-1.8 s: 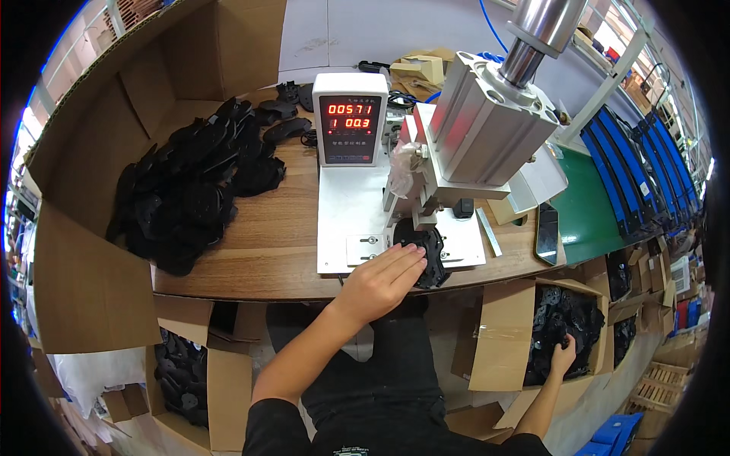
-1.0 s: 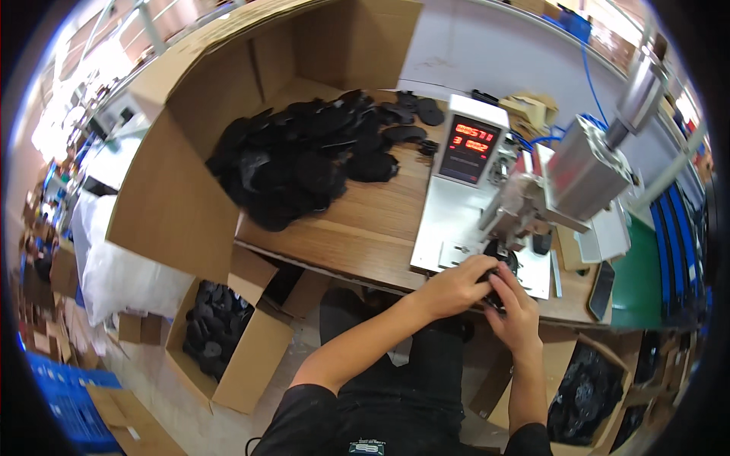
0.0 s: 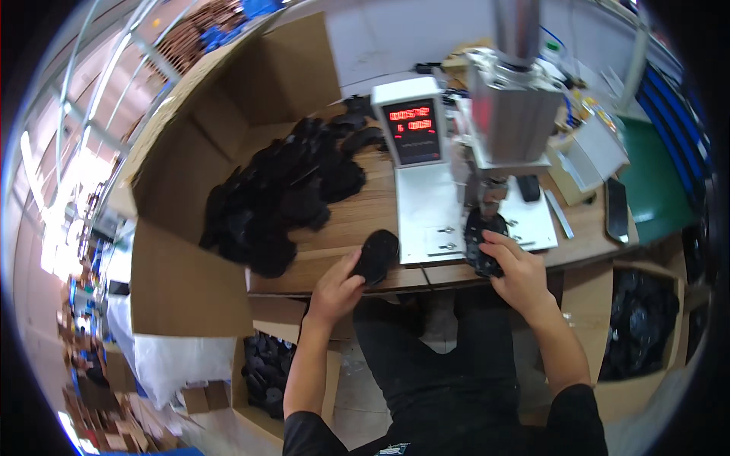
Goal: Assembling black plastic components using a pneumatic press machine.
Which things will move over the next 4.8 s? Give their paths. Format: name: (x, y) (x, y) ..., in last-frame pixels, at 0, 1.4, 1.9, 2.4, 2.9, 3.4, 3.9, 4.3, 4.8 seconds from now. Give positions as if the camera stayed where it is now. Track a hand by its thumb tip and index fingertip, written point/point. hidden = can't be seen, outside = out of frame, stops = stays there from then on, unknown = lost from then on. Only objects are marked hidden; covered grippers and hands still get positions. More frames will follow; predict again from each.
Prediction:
black plastic plate: (485, 242) (630, 312) hidden hidden hidden hidden hidden hidden hidden
black plastic plate: (376, 256) (488, 242) (486, 239) (479, 238) (489, 239) (487, 240) (482, 240) (509, 253) (647, 335)
black plastic plate: hidden hidden hidden hidden (286, 251) (356, 260) (364, 277) (416, 287) (476, 241)
left hand: (360, 283)/(360, 276) (479, 258)/(492, 244) (466, 259)/(485, 248) (469, 263)/(482, 249) (298, 261)/(285, 242) (339, 283)/(349, 265) (365, 298)/(361, 283) (388, 287)/(399, 281) (450, 243)/(465, 236)
right hand: (491, 268)/(486, 249) (623, 316)/(641, 304) (501, 289)/(504, 255) (492, 267)/(482, 239) (499, 265)/(487, 242) (498, 272)/(486, 241) (492, 266)/(481, 247) (518, 276)/(521, 249) (645, 331)/(653, 324)

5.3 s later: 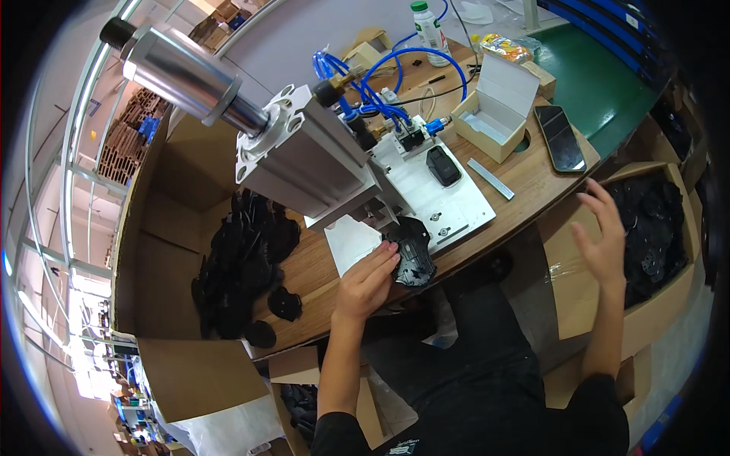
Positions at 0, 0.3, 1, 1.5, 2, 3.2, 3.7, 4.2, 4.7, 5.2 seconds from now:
black plastic plate: (284, 303) (284, 303) (284, 303) (307, 312) (338, 322) (413, 245) (420, 242) (416, 242) (410, 247) (436, 252)
black plastic plate: (259, 334) (259, 334) (259, 334) (259, 334) (259, 334) (259, 334) (259, 334) (274, 336) (285, 336) (376, 330)
left hand: (386, 269)/(397, 256) (387, 268)/(397, 253) (324, 294)/(308, 278) (324, 333)/(309, 322) (341, 332)/(335, 322) (410, 266)/(417, 254) (390, 294)/(389, 280) (285, 334)/(266, 330) (277, 332)/(268, 328) (363, 342)/(357, 339)
right hand: (578, 226)/(587, 199) (434, 300)/(422, 268) (432, 269)/(420, 263) (432, 270)/(415, 263) (432, 271)/(412, 257) (451, 289)/(428, 265) (444, 260)/(419, 249) (449, 264)/(419, 250) (438, 267)/(414, 256) (466, 267)/(446, 244)

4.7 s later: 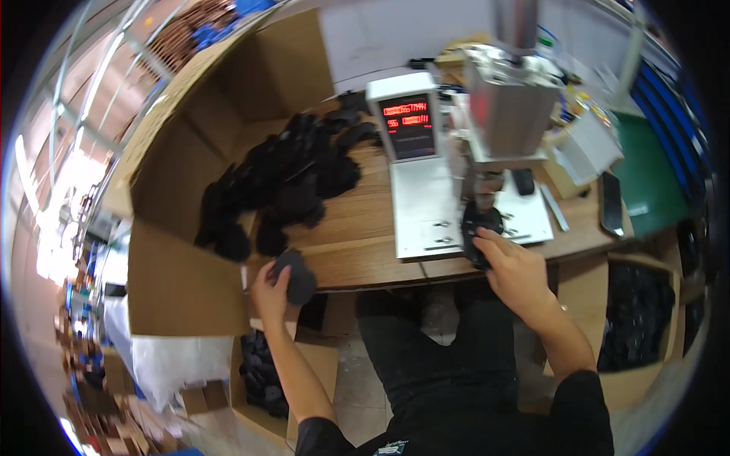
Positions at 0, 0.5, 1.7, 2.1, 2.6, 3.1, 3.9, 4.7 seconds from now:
black plastic plate: (480, 234) (519, 245) hidden hidden hidden hidden hidden hidden
black plastic plate: (294, 277) (431, 298) (488, 233) (486, 234) (485, 233) (481, 236) (531, 238) (628, 334)
black plastic plate: hidden hidden hidden hidden hidden (282, 244) (456, 260) (480, 239)
left hand: (285, 270)/(276, 262) (400, 309)/(400, 302) (466, 258)/(478, 246) (473, 256)/(479, 245) (307, 231)/(298, 217) (297, 249)/(276, 238) (436, 278)/(434, 279) (468, 258)/(464, 263)
right hand: (494, 262)/(482, 243) (528, 268)/(523, 242) (534, 284)/(538, 256) (497, 266)/(486, 236) (499, 263)/(485, 241) (495, 265)/(483, 243) (527, 261)/(529, 239) (626, 333)/(634, 330)

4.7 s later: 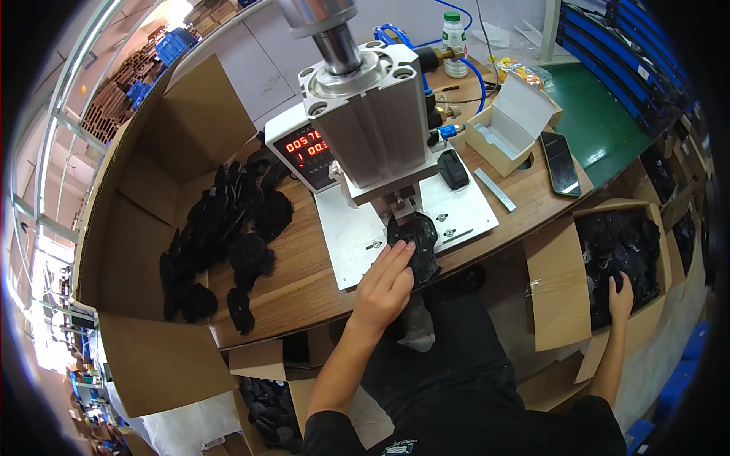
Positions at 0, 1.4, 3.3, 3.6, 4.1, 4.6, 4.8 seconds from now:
black plastic plate: (415, 247) (419, 242) (618, 253) (609, 253) hidden hidden hidden
black plastic plate: (240, 310) (240, 310) (427, 241) (415, 244) (419, 243) stops
left hand: (408, 270)/(405, 277) (329, 290)/(317, 267) (409, 258)/(418, 242) (412, 261)/(419, 245) (416, 259)/(418, 245) (396, 275)/(385, 267) (350, 257)/(346, 259)
right hand: (615, 279)/(623, 273) (440, 277)/(414, 244) (607, 251)/(612, 239) (605, 258)/(615, 242) (442, 268)/(422, 247) (449, 265)/(427, 248) (451, 264)/(428, 247)

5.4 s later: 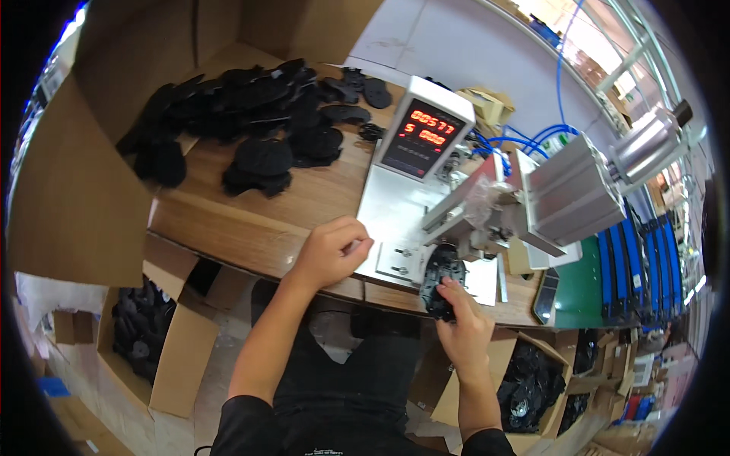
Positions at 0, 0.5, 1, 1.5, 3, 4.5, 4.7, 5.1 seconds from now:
black plastic plate: (443, 282) (486, 297) (532, 377) hidden hidden hidden hidden hidden
bunch of black plastic plates: hidden hidden hidden (288, 101) (282, 125) (281, 136) (281, 137) (298, 137)
left hand: (368, 243)/(365, 243) (334, 226)/(336, 225) (347, 233)/(346, 236) (262, 198)/(259, 160) (250, 221)/(230, 161) (249, 214)/(233, 167) (244, 217)/(231, 164) (237, 218)/(247, 183)
right hand: (447, 313)/(444, 288) (444, 311)/(457, 286) (521, 374)/(539, 371) (306, 291)/(293, 275) (292, 107)/(303, 105) (260, 160)/(289, 128) (263, 166)/(290, 135) (280, 167)/(280, 156)

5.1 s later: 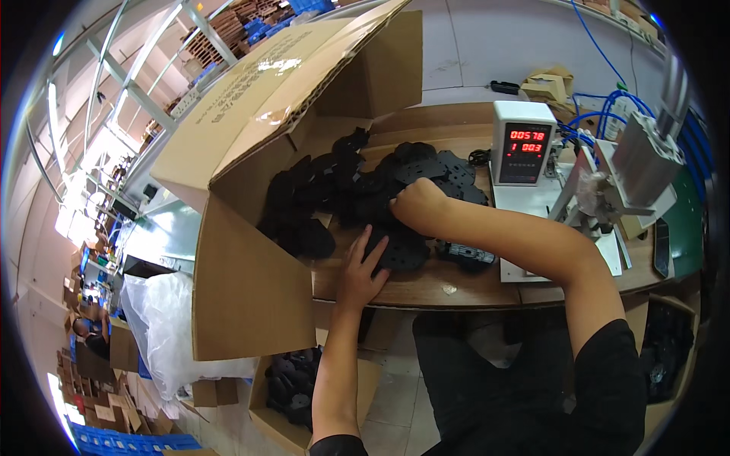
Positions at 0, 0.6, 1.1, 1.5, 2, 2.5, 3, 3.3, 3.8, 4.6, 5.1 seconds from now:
black plastic plate: hidden hidden (560, 317) (568, 272) (573, 268) (574, 264) (577, 263) (577, 261) (574, 263) stops
black plastic plate: (399, 249) (399, 249) (380, 234) (443, 383) (502, 439) (507, 440) (490, 437) (480, 442) (477, 443) (516, 386) (497, 415)
left hand: (388, 270)/(389, 239) (384, 265)/(374, 233) (368, 257)/(343, 237) (427, 383)/(416, 357) (498, 433)/(513, 423) (500, 432)/(513, 416) (482, 429)/(499, 415) (474, 438)/(490, 421) (469, 441)/(479, 434) (516, 394)/(520, 383) (505, 419)/(505, 409)
right hand: (412, 218)/(408, 208) (492, 357)/(483, 332) (568, 347)/(568, 316) (566, 315)/(576, 277) (575, 300)/(576, 273) (582, 301)/(573, 275) (581, 299)/(572, 269) (577, 297)/(571, 264) (575, 299)/(568, 269) (568, 305)/(564, 269) (569, 306)/(565, 270)

